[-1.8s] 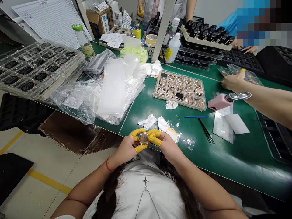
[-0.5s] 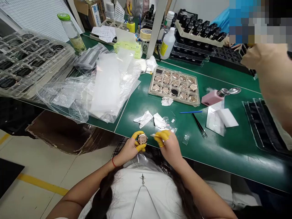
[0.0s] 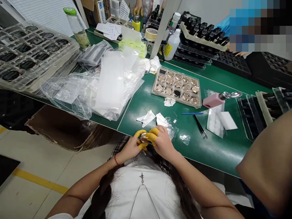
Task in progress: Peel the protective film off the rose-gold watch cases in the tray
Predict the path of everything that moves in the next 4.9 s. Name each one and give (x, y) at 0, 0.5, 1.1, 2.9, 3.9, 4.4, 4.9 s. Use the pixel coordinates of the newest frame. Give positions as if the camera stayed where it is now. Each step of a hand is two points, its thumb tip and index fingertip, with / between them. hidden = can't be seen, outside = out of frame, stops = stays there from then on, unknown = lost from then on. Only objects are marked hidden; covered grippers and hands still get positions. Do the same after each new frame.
rose-gold watch case: (143, 138) (144, 138) (175, 72) hidden (178, 91) stops
rose-gold watch case: hidden hidden hidden (214, 93) (126, 67) stops
rose-gold watch case: hidden hidden hidden (241, 98) (136, 68) stops
rose-gold watch case: hidden hidden hidden (209, 77) (127, 57) stops
clear tray with black pads, partly filled: hidden hidden outside (200, 106) (112, 69) (110, 66) (110, 66)
clear tray full of watch cases: hidden hidden outside (189, 124) (108, 80) stops
clear sheet of round protective films: (142, 158) (142, 159) (150, 131) (145, 147) (73, 117) hidden hidden
white and yellow sticker pad: (161, 135) (161, 136) (168, 132) stops
left hand: (147, 144)/(146, 132) (149, 145)/(146, 134) (150, 120)/(146, 111) (146, 108)/(153, 111) (72, 94)/(75, 88) unknown
right hand: (151, 135)/(145, 136) (164, 134)/(160, 130) (170, 71)/(169, 71) (247, 111)/(239, 101) (136, 75)/(135, 72) (178, 89)/(176, 89) (176, 95)/(180, 92)

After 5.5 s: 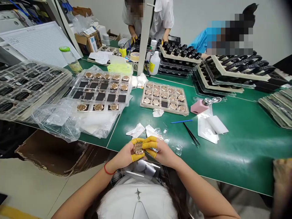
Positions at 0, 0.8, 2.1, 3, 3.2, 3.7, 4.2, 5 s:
rose-gold watch case: (138, 148) (137, 151) (173, 106) stops
rose-gold watch case: (114, 86) (114, 86) (114, 86) (114, 86) (114, 86) (114, 86) (114, 86) (150, 90)
rose-gold watch case: (124, 88) (124, 88) (124, 88) (124, 88) (124, 88) (124, 88) (124, 88) (158, 92)
rose-gold watch case: (116, 77) (116, 77) (116, 77) (116, 77) (116, 77) (116, 77) (116, 77) (149, 82)
clear tray with black pads, partly filled: (100, 88) (100, 88) (100, 88) (100, 88) (100, 88) (100, 88) (100, 88) (110, 82)
clear sheet of round protective films: (145, 168) (141, 171) (104, 144) (107, 138) (93, 140) (96, 141) (122, 157) (120, 158)
small white wiping cloth: (152, 131) (139, 150) (156, 130) stops
left hand: (147, 155)/(146, 142) (145, 160)/(145, 146) (107, 135)/(108, 125) (108, 133)/(112, 123) (106, 131)/(112, 122) (108, 129)/(114, 122) (105, 129)/(111, 123) (102, 136)/(107, 129)
right hand: (146, 150)/(141, 151) (142, 150)/(137, 151) (185, 100)/(183, 99) (235, 89)/(231, 84) (238, 90)/(234, 85) (230, 91)/(225, 89) (175, 101)/(171, 99) (140, 84)/(139, 85)

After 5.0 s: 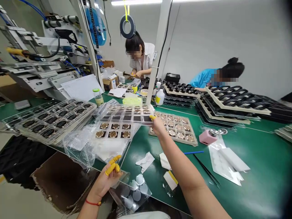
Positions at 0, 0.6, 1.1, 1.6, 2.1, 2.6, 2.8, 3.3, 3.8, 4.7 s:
rose-gold watch case: (158, 120) (184, 123) (183, 125) (180, 126) (156, 173) (148, 180) (151, 185) (159, 176) (156, 175) (149, 168)
rose-gold watch case: (166, 122) (192, 126) (191, 127) (189, 128) stops
rose-gold watch case: (159, 114) (183, 118) (179, 119) stops
clear tray with black pads, partly filled: (126, 114) (175, 124) (174, 124) (172, 126) stops
clear sheet of round protective films: (130, 192) (135, 190) (133, 189) (134, 190) (163, 196) (162, 200) (162, 210) (163, 203) (160, 207) (157, 199)
small white wiping cloth: (164, 161) (164, 161) (164, 161) (164, 161) (164, 161) (178, 148) (218, 133) (190, 145) (156, 173) (159, 155)
left hand: (116, 164)/(119, 156) (126, 164)/(129, 157) (127, 164)/(130, 156) (131, 163)/(133, 156) (160, 183)/(157, 164) (153, 192)/(151, 170) (154, 198)/(155, 175) (166, 187)/(160, 168) (164, 188)/(161, 170) (155, 175)/(150, 160)
right hand: (150, 116)/(149, 116) (195, 135)/(195, 135) (190, 128)/(189, 127) (179, 125)/(181, 125) (153, 172)/(150, 161) (183, 149)/(181, 147) (222, 133)/(220, 132) (194, 144)/(191, 142) (160, 179)/(155, 180) (159, 181)/(160, 184)

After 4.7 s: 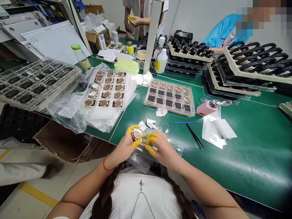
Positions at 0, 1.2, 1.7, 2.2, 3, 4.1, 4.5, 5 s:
rose-gold watch case: (137, 134) (140, 142) (136, 160) (140, 164) (142, 152) (171, 93) stops
rose-gold watch case: (187, 99) (187, 99) (187, 99) (187, 99) (187, 99) (187, 99) (186, 98) (140, 141)
clear sheet of round protective films: (142, 158) (145, 164) (142, 183) (143, 189) (143, 177) (146, 153) (146, 155) (140, 160)
white and yellow sticker pad: hidden (157, 140) (159, 143) (157, 148) hidden (165, 143) stops
left hand: (143, 140)/(140, 128) (146, 149)/(143, 136) (139, 169)/(139, 154) (144, 173)/(144, 157) (145, 160)/(145, 147) (144, 144)/(145, 135) (144, 145)/(146, 136) (144, 151)/(142, 134)
right hand: (147, 145)/(147, 147) (150, 139)/(151, 137) (159, 145)/(161, 145) (160, 151)/(158, 148) (150, 155)/(143, 155) (175, 90)/(174, 88) (187, 97)/(190, 98) (137, 140)/(137, 132)

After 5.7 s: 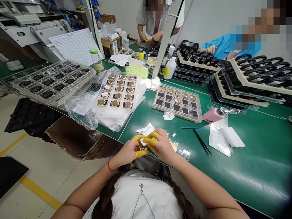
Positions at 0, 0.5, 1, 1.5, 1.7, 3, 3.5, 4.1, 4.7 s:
rose-gold watch case: (142, 144) (139, 136) (140, 138) (141, 142) (139, 139) (146, 148) (147, 151) stops
clear sheet of round protective films: (144, 161) (147, 151) (148, 151) (150, 154) (147, 152) (149, 164) (150, 170) (146, 172) (146, 174)
small white wiping cloth: (143, 142) (152, 130) stops
left hand: (148, 152)/(147, 139) (146, 143)/(141, 131) (145, 146)/(142, 133) (145, 148)/(144, 135) (145, 145)/(142, 134) (150, 156)/(149, 143) (150, 157)/(148, 145) (144, 158)/(148, 148) (144, 158)/(146, 158)
right hand: (147, 145)/(140, 146) (155, 144)/(155, 131) (154, 144)/(150, 137) (156, 147)/(156, 150) (157, 144)/(157, 147) (156, 145)/(156, 144) (165, 147)/(170, 148) (154, 152)/(148, 153) (156, 154)/(150, 156)

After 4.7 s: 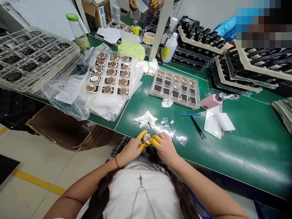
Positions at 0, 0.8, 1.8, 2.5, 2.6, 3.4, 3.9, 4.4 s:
rose-gold watch case: (146, 139) (147, 138) (197, 84) (185, 88) stops
rose-gold watch case: (184, 80) (184, 80) (184, 80) (187, 78) (188, 77) (144, 134) (142, 136) (142, 130)
clear sheet of round protective films: (145, 160) (145, 159) (154, 148) (155, 137) (155, 139) (149, 150) (147, 153) (150, 144)
small white wiping cloth: (150, 119) (150, 119) (150, 119) (150, 119) (150, 119) (154, 120) (145, 138) (154, 121)
left hand: (143, 146)/(145, 146) (140, 146)/(141, 147) (158, 133)/(158, 129) (157, 130)/(155, 128) (157, 130)/(156, 128) (149, 140)/(146, 128) (151, 143)/(151, 130) (146, 136)/(145, 124)
right hand: (155, 142)/(149, 143) (154, 142)/(148, 144) (200, 82)/(197, 81) (185, 76)/(188, 75) (189, 74)/(191, 72) (154, 118)/(153, 117) (147, 138)/(141, 137) (154, 133)/(152, 135)

